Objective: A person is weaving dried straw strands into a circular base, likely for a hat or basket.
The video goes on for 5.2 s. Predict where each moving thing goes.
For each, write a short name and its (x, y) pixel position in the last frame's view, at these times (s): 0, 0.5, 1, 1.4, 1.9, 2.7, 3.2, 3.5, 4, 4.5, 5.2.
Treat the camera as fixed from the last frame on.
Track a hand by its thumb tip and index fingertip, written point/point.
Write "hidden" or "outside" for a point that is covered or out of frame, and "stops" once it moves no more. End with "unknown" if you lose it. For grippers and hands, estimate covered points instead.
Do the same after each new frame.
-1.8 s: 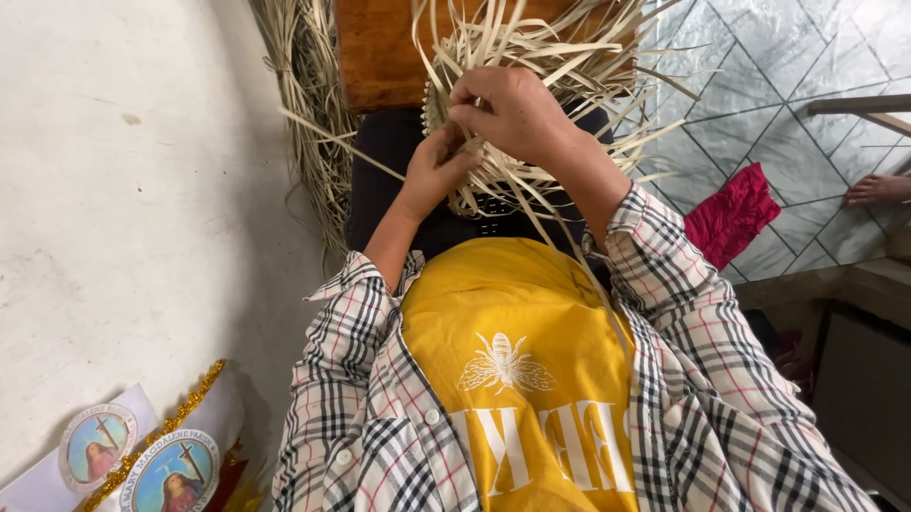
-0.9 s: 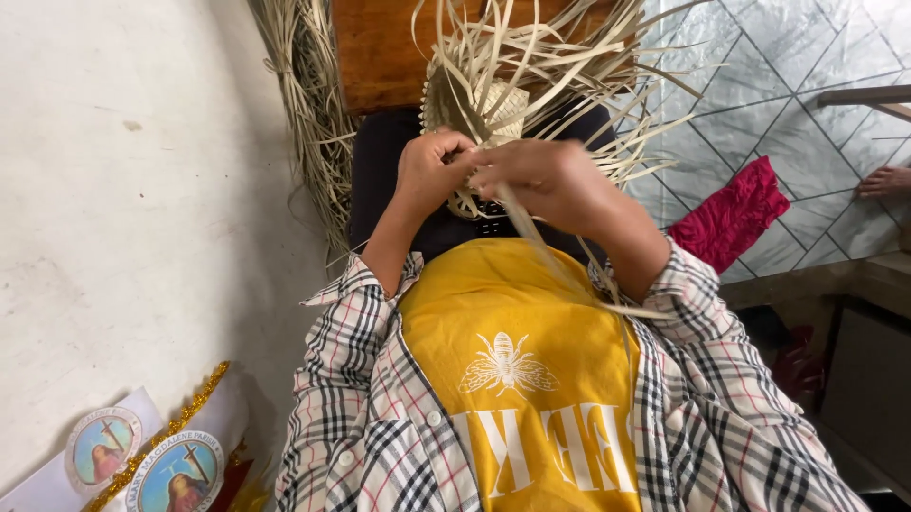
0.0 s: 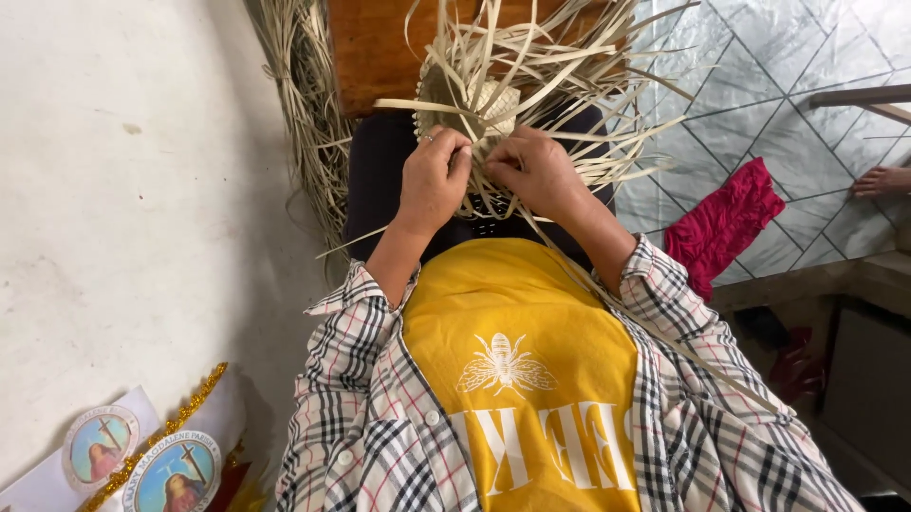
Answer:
left hand: (466, 150)/(470, 152) (471, 145)/(462, 149) (472, 155)/(472, 145) (472, 147)/(474, 147) (472, 149)/(482, 154) (466, 148)/(456, 151) (472, 138)/(467, 139) (459, 133)/(457, 124) (477, 137)/(469, 125) (478, 134)/(444, 157) (441, 102)/(431, 156)
right hand: (486, 172)/(489, 166) (509, 109)/(525, 98) (475, 98)/(482, 108) (489, 145)/(504, 150) (479, 150)/(481, 144) (492, 178)/(495, 169) (518, 89)/(525, 95) (497, 114)/(504, 110) (488, 102)/(486, 109) (515, 133)/(530, 144) (479, 140)/(494, 145)

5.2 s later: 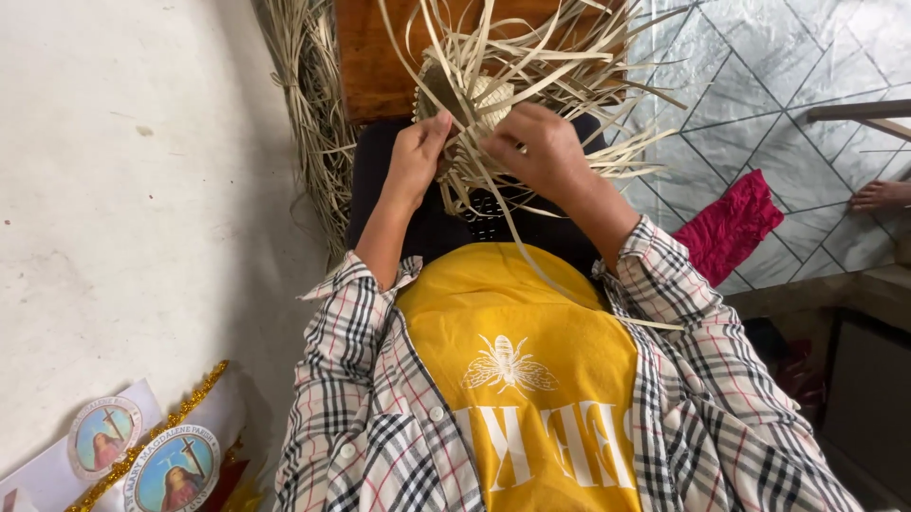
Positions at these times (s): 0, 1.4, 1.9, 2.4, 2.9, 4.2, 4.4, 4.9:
partly woven straw basket with loose strands: (465, 119) (473, 118) (463, 117) (468, 107) (476, 106) (466, 119) (476, 112) (484, 121)
left hand: (449, 102)/(438, 154) (475, 139)/(477, 134) (461, 123)/(444, 108) (457, 128)/(455, 123) (459, 131)/(463, 132) (466, 140)/(466, 154) (474, 144)/(472, 158) (471, 147)/(474, 149)
right hand: (485, 141)/(499, 146) (496, 121)/(474, 76) (481, 118)/(478, 110) (468, 106)/(446, 69) (457, 74)/(442, 15) outside (481, 65)/(475, 78) (506, 114)/(504, 107)

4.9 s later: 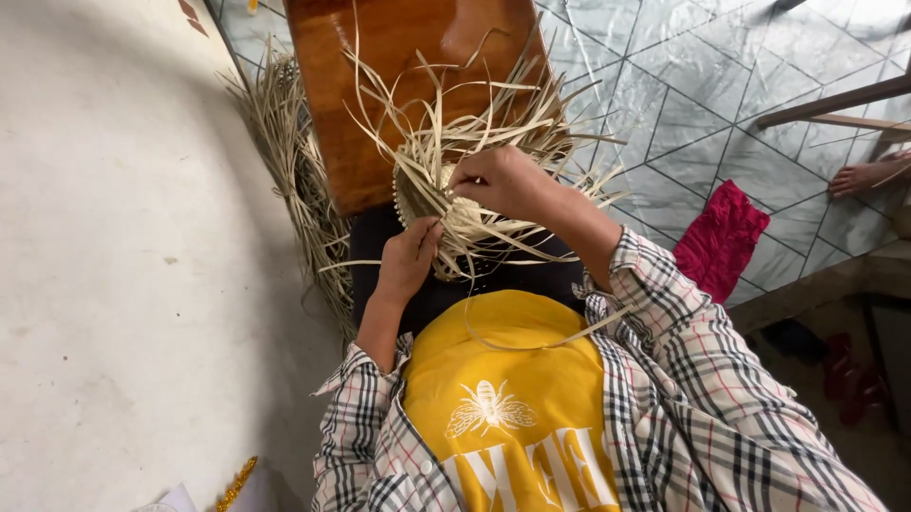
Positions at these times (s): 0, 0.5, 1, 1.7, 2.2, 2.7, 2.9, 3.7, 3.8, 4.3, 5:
left hand: (435, 225)/(440, 225) (427, 222)/(427, 221) (425, 228)/(424, 228) (373, 264)/(383, 242) (435, 213)/(443, 228) (427, 216)/(431, 204) (426, 216)/(439, 214) (428, 211)/(428, 216) (417, 209)/(421, 212) (412, 226)/(430, 225) (431, 218)/(420, 208)
right hand: (455, 194)/(453, 188) (444, 214)/(411, 183) (439, 215)/(410, 178) (441, 209)/(415, 172) (447, 201)/(422, 176) (448, 185)/(453, 173) (475, 240)/(472, 227) (482, 219)/(487, 228) (472, 212)/(473, 205) (458, 219)/(459, 210) (421, 172)/(399, 160)

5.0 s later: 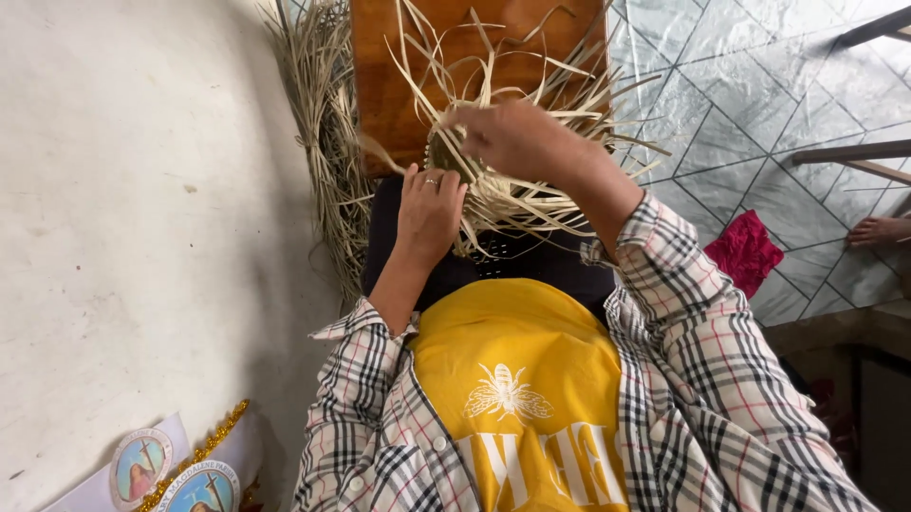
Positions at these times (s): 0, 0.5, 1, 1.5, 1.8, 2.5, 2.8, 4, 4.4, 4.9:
left hand: (462, 191)/(453, 178) (461, 191)/(460, 192) (452, 188)/(457, 186) (457, 190)/(458, 189) (456, 192)/(456, 189) (455, 193)/(457, 193) (445, 194)/(450, 187) (469, 182)/(471, 184) (464, 182)/(464, 178) (452, 177)/(459, 192)
right hand: (466, 138)/(444, 123) (475, 179)/(439, 159) (471, 172)/(432, 157) (476, 182)/(448, 170) (468, 188)/(438, 168) (465, 183)/(438, 179) (471, 181)/(451, 169) (469, 169)/(453, 126) (482, 227)/(478, 219) (548, 181)/(542, 183)

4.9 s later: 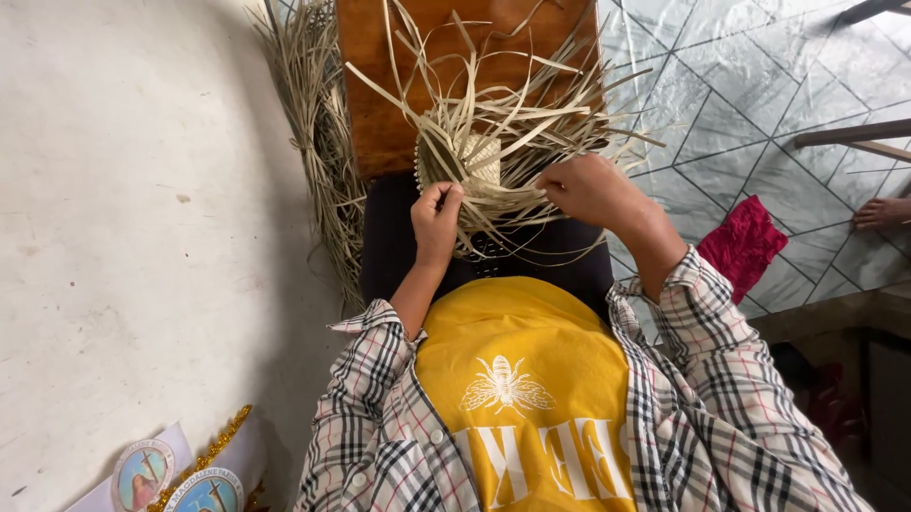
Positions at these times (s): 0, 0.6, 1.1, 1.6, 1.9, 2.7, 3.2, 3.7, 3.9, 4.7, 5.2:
left hand: (455, 185)/(462, 200) (474, 176)/(480, 193) (472, 177)/(474, 194) (479, 189)/(471, 201) (479, 177)/(471, 202) (462, 175)/(461, 193) (505, 256)/(482, 273) (452, 174)/(467, 167) (451, 171)/(465, 160) (291, 131)/(287, 120) (476, 156)/(479, 150)
right hand: (551, 188)/(545, 189) (482, 165)/(489, 166) (487, 186)/(504, 191) (439, 113)/(439, 127) (501, 172)/(505, 178) (475, 184)/(470, 186) (524, 160)/(518, 154) (478, 172)/(479, 166) (476, 167)/(475, 164) (485, 168)/(492, 173) (486, 165)/(484, 165)

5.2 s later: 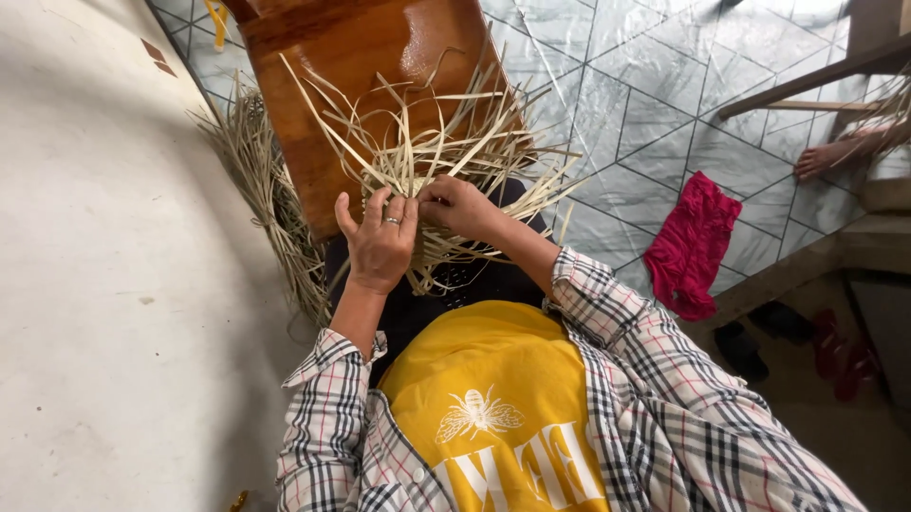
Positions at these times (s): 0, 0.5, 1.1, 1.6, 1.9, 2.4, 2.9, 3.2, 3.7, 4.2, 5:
left hand: (410, 203)/(410, 197) (331, 225)/(329, 210) (412, 217)/(400, 247) (413, 235)/(407, 260) (414, 228)/(414, 257) (411, 231)/(422, 258) (417, 245)/(419, 256) (425, 247)/(425, 262) (439, 246)/(444, 254) (431, 240)/(435, 259) (433, 246)/(438, 251)
right hand: (421, 209)/(420, 209) (423, 217)/(413, 215) (436, 227)/(451, 236) (428, 237)/(433, 245) (426, 244)/(434, 245) (436, 239)/(439, 244) (499, 226)/(499, 222) (454, 229)/(448, 225) (422, 212)/(428, 212) (411, 209)/(409, 215) (428, 231)/(434, 228)

